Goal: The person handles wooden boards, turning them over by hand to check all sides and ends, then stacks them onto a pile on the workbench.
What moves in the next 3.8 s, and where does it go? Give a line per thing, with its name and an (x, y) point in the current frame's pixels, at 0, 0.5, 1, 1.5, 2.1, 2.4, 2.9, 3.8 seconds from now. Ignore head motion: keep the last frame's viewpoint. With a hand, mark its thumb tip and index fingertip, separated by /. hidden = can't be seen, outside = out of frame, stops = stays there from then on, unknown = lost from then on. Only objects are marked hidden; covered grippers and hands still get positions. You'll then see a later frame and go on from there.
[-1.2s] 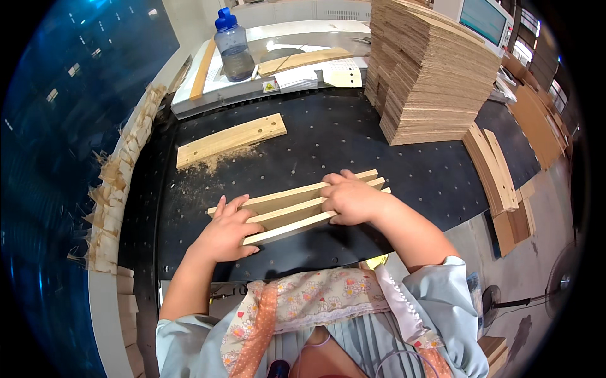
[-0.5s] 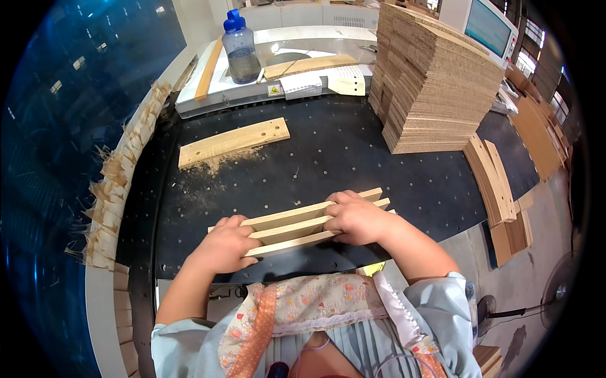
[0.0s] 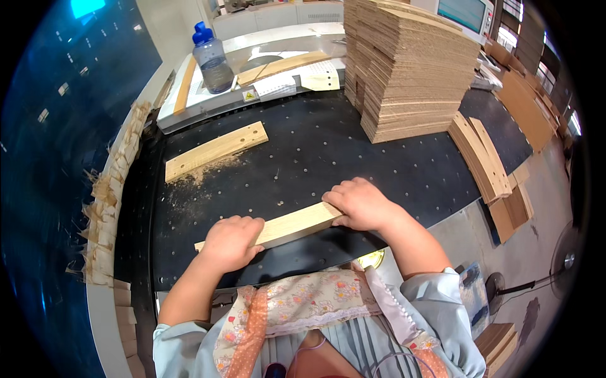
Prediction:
bundle of three drilled wooden boards: (289, 226) (297, 222) (274, 163) (284, 148) (269, 159) (277, 151) (336, 133) (500, 151)
left hand: (258, 250)/(261, 222) (264, 243)/(264, 221) (269, 184)/(282, 176) (313, 204)/(305, 156) (298, 209)/(296, 161) (303, 204)/(303, 153) (342, 186)/(363, 154) (422, 230)/(424, 191)
right hand: (338, 223)/(327, 200) (346, 227)/(336, 205) (328, 230)/(325, 168) (303, 228)/(327, 170) (314, 238)/(326, 174) (304, 230)/(327, 174) (347, 226)/(379, 168) (498, 184)/(508, 163)

